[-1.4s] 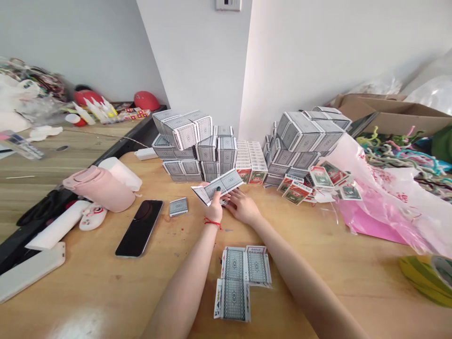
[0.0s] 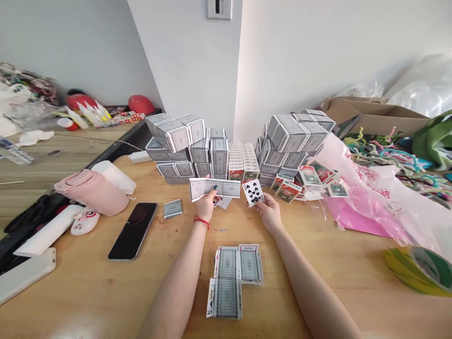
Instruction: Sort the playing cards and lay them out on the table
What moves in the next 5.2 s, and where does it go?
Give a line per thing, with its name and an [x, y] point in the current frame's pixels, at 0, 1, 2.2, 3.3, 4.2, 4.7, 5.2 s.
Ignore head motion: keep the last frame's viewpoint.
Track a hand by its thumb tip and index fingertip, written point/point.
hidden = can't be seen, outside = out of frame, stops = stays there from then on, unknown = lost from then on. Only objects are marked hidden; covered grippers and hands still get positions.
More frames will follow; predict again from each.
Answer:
strip of interlocked playing cards: [215, 188] [224, 192] [227, 192] [228, 192] [228, 193] [226, 192] [210, 192]
black-suit playing card: [253, 192] [248, 201] [250, 204] [252, 205] [251, 204] [251, 205] [237, 217]
left hand: [217, 188]/[211, 177] [219, 190]/[212, 178] [229, 192]/[224, 187] [232, 193]/[225, 191] [233, 196]/[224, 189] [231, 195]/[226, 190] [212, 184]/[218, 187]
right hand: [256, 200]/[256, 194] [252, 204]/[248, 198] [253, 202]/[251, 203] [253, 201]/[253, 205] [253, 201]/[252, 205] [253, 202]/[250, 203] [238, 215]/[235, 218]

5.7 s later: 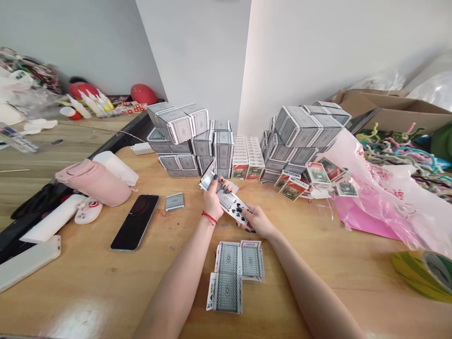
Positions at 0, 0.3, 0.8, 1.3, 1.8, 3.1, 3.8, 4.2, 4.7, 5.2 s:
strip of interlocked playing cards: [216, 186] [213, 188] [201, 183] [206, 185] [210, 186] [216, 188] [222, 186] [218, 187] [222, 184] [223, 185]
left hand: [216, 175]/[222, 184] [213, 175]/[218, 184] [206, 176]/[211, 182] [207, 177]/[212, 183] [211, 178]/[216, 183] [217, 178]/[222, 184] [224, 181]/[228, 185] [220, 179]/[225, 184] [227, 182]/[227, 187] [228, 184]/[229, 189]

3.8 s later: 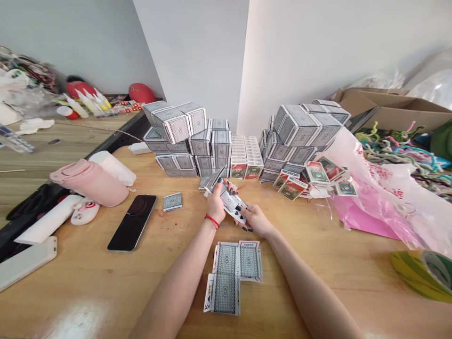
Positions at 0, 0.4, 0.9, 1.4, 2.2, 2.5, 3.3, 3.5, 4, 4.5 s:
strip of interlocked playing cards: [220, 186] [216, 187] [220, 184] [222, 184] [221, 184] [223, 184] [226, 182] [227, 181] [230, 184] [232, 186]
black-suit playing card: [238, 210] [237, 210] [238, 210] [238, 210] [238, 211] [239, 211] [242, 202] [243, 202] [243, 205] [243, 206]
left hand: [222, 181]/[226, 185] [217, 179]/[223, 183] [225, 182]/[225, 186] [226, 184]/[227, 189] [226, 183]/[227, 187] [227, 183]/[228, 188] [230, 185]/[231, 188] [230, 186]/[232, 189] [231, 191]/[229, 189] [233, 193]/[231, 188]

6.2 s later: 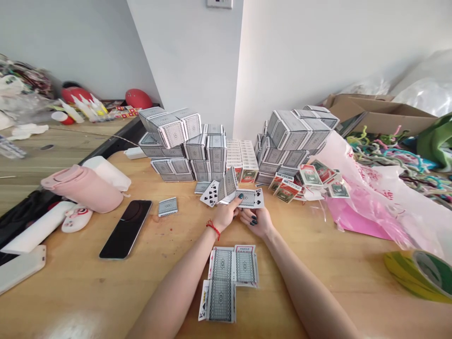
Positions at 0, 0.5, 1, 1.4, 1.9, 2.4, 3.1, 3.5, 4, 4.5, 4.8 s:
strip of interlocked playing cards: [232, 191] [238, 190] [239, 190] [236, 190] [236, 191] [239, 196] [240, 188] [202, 188] [227, 193] [218, 191] [219, 206]
black-suit playing card: [210, 195] [210, 195] [210, 195] [210, 195] [210, 195] [210, 195] [210, 195] hidden hidden hidden [251, 189]
left hand: [242, 197]/[237, 206] [242, 202]/[239, 212] [242, 203]/[239, 213] [247, 203]/[242, 212] [247, 203]/[242, 213] [246, 203]/[243, 217] [223, 192]/[217, 178] [202, 186]/[210, 186] [222, 192]/[223, 205] [219, 190]/[219, 179] [222, 191]/[235, 188]
right hand: [248, 201]/[252, 213] [256, 195]/[255, 216] [252, 196]/[250, 214] [254, 195]/[253, 205] [252, 194]/[249, 206] [258, 192]/[255, 204] [253, 196]/[247, 198] [247, 200]/[241, 208] [235, 211]/[231, 198] [250, 203]/[242, 201] [260, 196]/[258, 194]

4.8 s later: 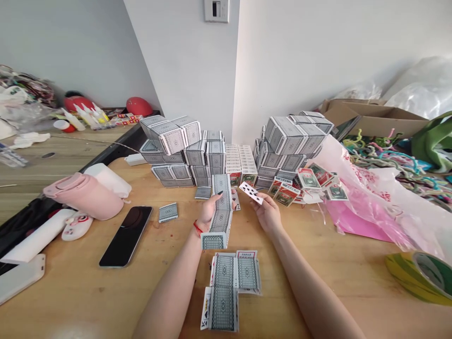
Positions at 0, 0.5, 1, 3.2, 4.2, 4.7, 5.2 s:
strip of interlocked playing cards: [220, 211] [221, 232] [219, 217] [200, 191] [205, 192] [208, 196] [211, 195]
black-suit playing card: [251, 193] [250, 190] [251, 204] [238, 212] [240, 212] [235, 221] [237, 226]
left hand: [223, 196]/[235, 193] [235, 220]/[247, 212] [217, 190]/[237, 196] [191, 195]/[200, 191] [195, 196]/[203, 192] [204, 192]/[204, 189] [210, 188]/[214, 189]
right hand: [260, 200]/[258, 198] [258, 197]/[255, 196] [253, 201]/[253, 204] [245, 213]/[237, 204] [244, 210]/[238, 204] [236, 218]/[234, 211] [232, 220]/[233, 218]

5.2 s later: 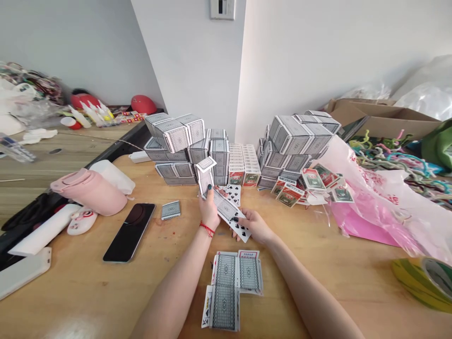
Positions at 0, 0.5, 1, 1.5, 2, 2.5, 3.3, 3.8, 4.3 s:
strip of interlocked playing cards: [213, 194] [206, 192] [213, 192] [213, 193] [216, 192] [218, 193] [219, 192] [232, 193] [222, 190]
left hand: [213, 187]/[217, 188] [202, 185]/[205, 180] [211, 187]/[215, 181] [210, 188]/[214, 181] [212, 187]/[218, 184] [216, 188]/[221, 182] [220, 189]/[226, 184] [230, 193]/[240, 195] [221, 187]/[229, 183]
right hand: [234, 219]/[236, 218] [236, 222]/[234, 223] [235, 222]/[236, 224] [238, 226]/[232, 219] [238, 225]/[235, 206] [234, 223]/[234, 221] [231, 228]/[232, 217] [231, 231]/[234, 226] [233, 223]/[235, 218]

